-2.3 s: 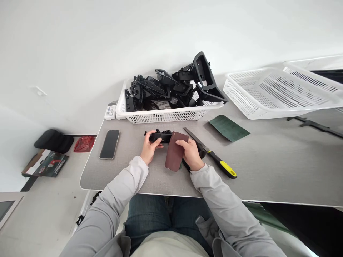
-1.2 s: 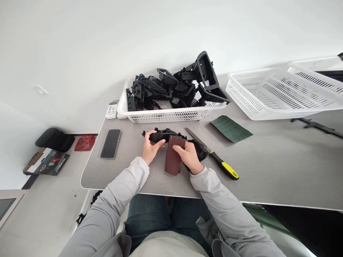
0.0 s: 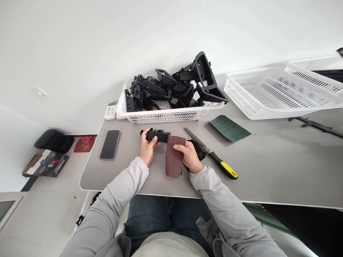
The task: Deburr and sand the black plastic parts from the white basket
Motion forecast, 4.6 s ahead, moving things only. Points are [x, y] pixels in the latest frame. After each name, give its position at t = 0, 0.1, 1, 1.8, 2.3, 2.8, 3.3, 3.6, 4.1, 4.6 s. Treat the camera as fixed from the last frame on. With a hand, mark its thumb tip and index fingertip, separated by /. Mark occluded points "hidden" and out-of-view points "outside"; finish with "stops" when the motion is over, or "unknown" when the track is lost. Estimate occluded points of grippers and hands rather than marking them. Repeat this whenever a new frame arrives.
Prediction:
black plastic frame part: [160, 136] [159, 135] [159, 135] [158, 134] [159, 135] [158, 134] [155, 135] [151, 133] stops
left hand: [158, 136]/[150, 129] [158, 136]/[149, 128] [160, 139]/[154, 131] [159, 137]/[152, 140] [156, 136]/[149, 139] [160, 137]/[152, 136] [162, 139]/[150, 138] [162, 141]/[154, 133] [161, 143]/[156, 135] [161, 142]/[157, 138]
right hand: [173, 146]/[172, 146] [172, 146]/[170, 147] [169, 151]/[169, 153] [178, 145]/[177, 144] [174, 148]/[173, 148] [181, 142]/[182, 143] [172, 147]/[171, 148] [173, 147]/[173, 149] [170, 150]/[173, 155] [173, 146]/[171, 146]

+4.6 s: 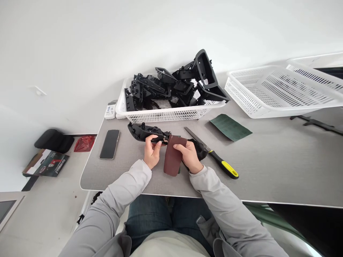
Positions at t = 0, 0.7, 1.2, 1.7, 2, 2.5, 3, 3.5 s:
black plastic frame part: [150, 132] [151, 132] [149, 130] [145, 134] [146, 133] [152, 130] [160, 133] [159, 132]
reddish-brown sandpaper: [174, 155] [178, 155] [176, 156] [172, 160] [173, 160] [181, 154] [182, 155] [180, 156]
left hand: [161, 142]/[157, 137] [164, 141]/[153, 138] [162, 143]/[157, 138] [160, 145]/[158, 137] [160, 145]/[158, 136] [161, 141]/[159, 137] [166, 142]/[160, 140] [168, 144]/[159, 139]
right hand: [174, 146]/[172, 146] [178, 144]/[178, 145] [174, 146]/[173, 145] [169, 150]/[172, 154] [171, 150]/[171, 152] [180, 142]/[180, 143] [180, 143]/[177, 141] [176, 145]/[175, 146]

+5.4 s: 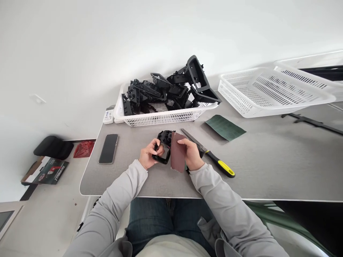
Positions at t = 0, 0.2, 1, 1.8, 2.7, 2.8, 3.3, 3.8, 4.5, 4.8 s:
black plastic frame part: [163, 146] [168, 145] [160, 152] [162, 157] stops
reddish-brown sandpaper: [178, 151] [177, 153] [170, 158] [170, 159] [172, 158] [172, 155] [173, 154] [173, 154] stops
left hand: [157, 153]/[157, 146] [159, 152]/[158, 148] [154, 135]/[155, 137] [161, 138]/[160, 139] [160, 138]/[158, 140] [161, 139]/[157, 139] [157, 138]/[158, 140] [165, 143]/[160, 139] [158, 139]/[158, 138] [159, 139]/[158, 138]

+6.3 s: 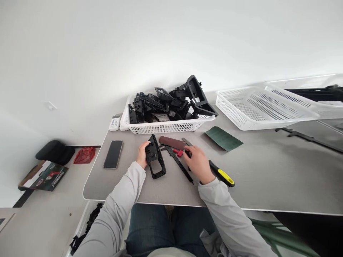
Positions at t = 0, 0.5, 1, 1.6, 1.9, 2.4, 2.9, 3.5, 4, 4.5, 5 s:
black plastic frame part: [155, 156] [156, 157] [157, 158] [162, 155] [162, 154] [159, 159] [152, 150] [156, 154] [160, 161] [160, 163] [155, 153]
small black cloth: [189, 153] [190, 156] [191, 152] [169, 146] [165, 150] [163, 142] [164, 167] [162, 160] [162, 145] [165, 143] [161, 164]
left hand: [149, 141]/[150, 144] [152, 140]/[150, 143] [154, 141]/[153, 142] [153, 140]/[156, 140] [159, 145]/[163, 146] [158, 146]/[164, 149] [147, 139]/[153, 144] [155, 142]/[160, 149] [159, 144]/[164, 149] [162, 148]/[166, 153] [151, 141]/[157, 145]
right hand: [184, 152]/[182, 149] [192, 159]/[188, 155] [190, 152]/[187, 150] [166, 144]/[166, 141] [161, 146]/[160, 143] [169, 146]/[161, 142] [162, 162]/[154, 162] [161, 158]/[155, 159] [161, 155]/[155, 153] [165, 150]/[161, 147] [158, 161]/[158, 165]

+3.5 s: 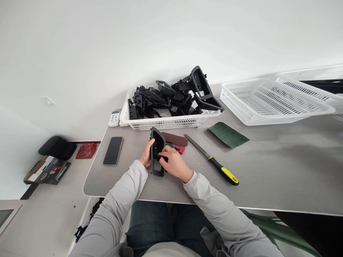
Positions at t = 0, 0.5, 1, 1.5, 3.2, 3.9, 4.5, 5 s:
black plastic frame part: [157, 151] [161, 158] [161, 160] [155, 150] [158, 149] [159, 157] [160, 159] [158, 157]
small black cloth: [163, 157] [164, 142] [166, 140] [161, 161] [168, 151] [174, 147] [171, 145] [171, 150]
left hand: [155, 139]/[161, 146] [159, 141]/[165, 146] [163, 145]/[167, 150] [151, 137]/[157, 142] [152, 137]/[155, 138] [158, 139]/[159, 144] [160, 141]/[159, 146] [157, 139]/[156, 145]
right hand: [162, 156]/[156, 156] [161, 153]/[156, 151] [166, 147]/[162, 144] [159, 159]/[158, 163] [157, 154]/[157, 151] [173, 141]/[170, 142] [169, 144]/[167, 144] [169, 145]/[168, 143]

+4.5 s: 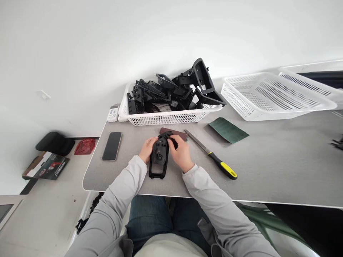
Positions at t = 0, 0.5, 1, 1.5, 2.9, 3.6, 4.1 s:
small black cloth: [171, 140] [171, 145] [171, 142] [175, 140] [182, 144] [173, 145] [169, 148]
left hand: [160, 136]/[159, 141] [157, 134]/[156, 140] [158, 136]/[157, 141] [161, 137]/[159, 142] [164, 141]/[162, 146] [154, 135]/[154, 140] [152, 134]/[152, 140]
right hand: [169, 139]/[166, 139] [169, 140]/[168, 138] [168, 140]/[165, 138] [172, 136]/[171, 133] [181, 131]/[179, 139] [167, 141]/[165, 141] [165, 144]/[163, 144]

